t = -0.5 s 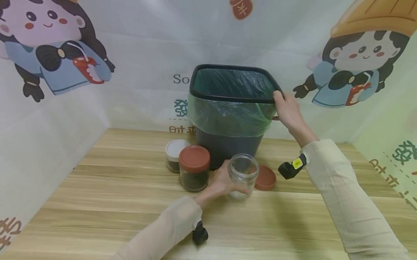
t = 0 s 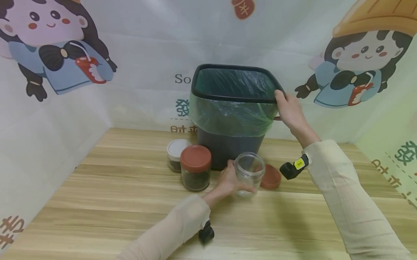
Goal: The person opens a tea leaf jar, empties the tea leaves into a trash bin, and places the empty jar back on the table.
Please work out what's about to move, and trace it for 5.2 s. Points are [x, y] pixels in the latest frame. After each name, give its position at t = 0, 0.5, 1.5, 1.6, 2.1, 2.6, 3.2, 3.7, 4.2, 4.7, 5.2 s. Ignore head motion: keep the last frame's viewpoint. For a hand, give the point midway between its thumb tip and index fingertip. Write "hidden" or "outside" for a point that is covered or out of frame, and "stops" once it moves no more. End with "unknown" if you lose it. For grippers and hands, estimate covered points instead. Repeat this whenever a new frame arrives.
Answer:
clear plastic jar: [195, 175] [195, 175] [195, 175] [195, 175] [196, 176] [196, 177] [202, 182] [207, 189] [214, 198] [219, 202] [218, 203]
red-brown jar lid: [196, 157] [196, 157] [196, 157] [196, 157] [196, 158] [196, 159] [201, 165] [207, 173] [214, 180] [221, 184] [219, 184]
left hand: [239, 173] [235, 174] [200, 190] [193, 187] [182, 164] [187, 165] [195, 171] [199, 177] [208, 183] [212, 187] [216, 187]
right hand: [267, 99] [270, 98] [221, 153] [217, 154] [199, 154] [197, 156] [198, 163] [204, 169] [210, 175] [214, 180] [211, 179]

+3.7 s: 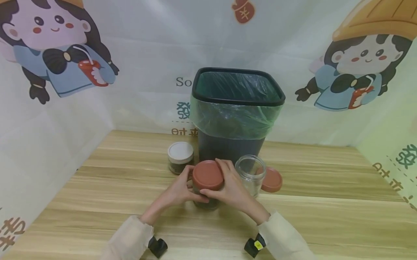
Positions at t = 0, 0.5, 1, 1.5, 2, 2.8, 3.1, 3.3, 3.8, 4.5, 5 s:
clear plastic jar: [208, 191] [214, 200] [220, 204] [218, 205] stops
red-brown jar lid: [208, 175] [215, 182] [221, 186] [219, 186] [219, 187] stops
left hand: [200, 179] [208, 185] [213, 189] [216, 189] [216, 189] [217, 189] [216, 191] stops
right hand: [204, 171] [210, 178] [215, 182] [211, 181] stops

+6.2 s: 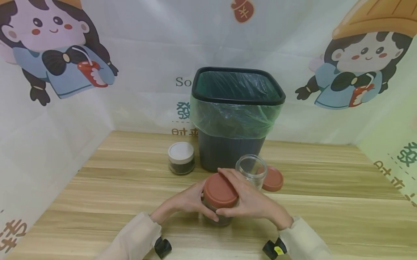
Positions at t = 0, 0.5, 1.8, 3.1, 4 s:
red-brown jar lid: [220, 190] [219, 189] [221, 188] [271, 204] [269, 202]
right hand: [212, 184] [210, 185] [212, 183] [257, 197] [256, 196]

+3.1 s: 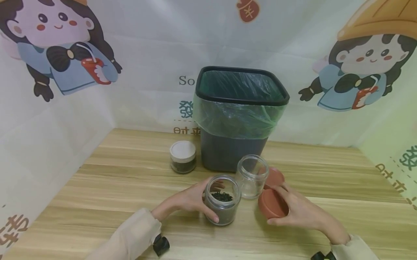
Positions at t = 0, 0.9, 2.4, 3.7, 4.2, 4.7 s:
clear plastic jar: [222, 200] [222, 200] [204, 173] [176, 87] [191, 56] [202, 50]
left hand: [216, 193] [216, 196] [201, 173] [172, 95] [182, 67] [191, 58]
right hand: [258, 198] [257, 196] [269, 162] [275, 85] [271, 86] [268, 95]

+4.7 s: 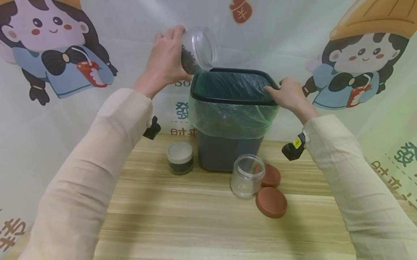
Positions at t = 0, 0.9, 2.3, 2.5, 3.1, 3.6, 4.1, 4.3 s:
clear plastic jar: [196, 51] [204, 53] [213, 48] [213, 46] [213, 44] [215, 43] [219, 47] [220, 49]
left hand: [185, 60] [192, 53] [207, 44] [208, 41] [211, 40] [215, 41] [216, 47] [218, 51]

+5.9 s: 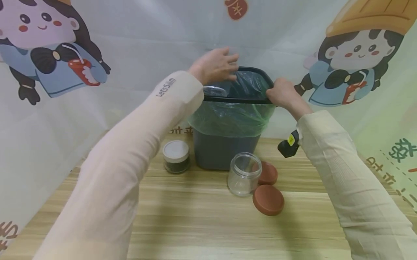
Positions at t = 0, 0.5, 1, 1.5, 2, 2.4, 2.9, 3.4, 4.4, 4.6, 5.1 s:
clear plastic jar: [217, 76] [215, 71] [214, 71] [216, 68] [215, 62] [217, 54] [205, 57] [196, 52] [156, 87] [158, 103] [174, 136]
left hand: [217, 78] [215, 71] [212, 69] [212, 69] [213, 63] [216, 50] [195, 57] [184, 60] [158, 90] [160, 105] [173, 137]

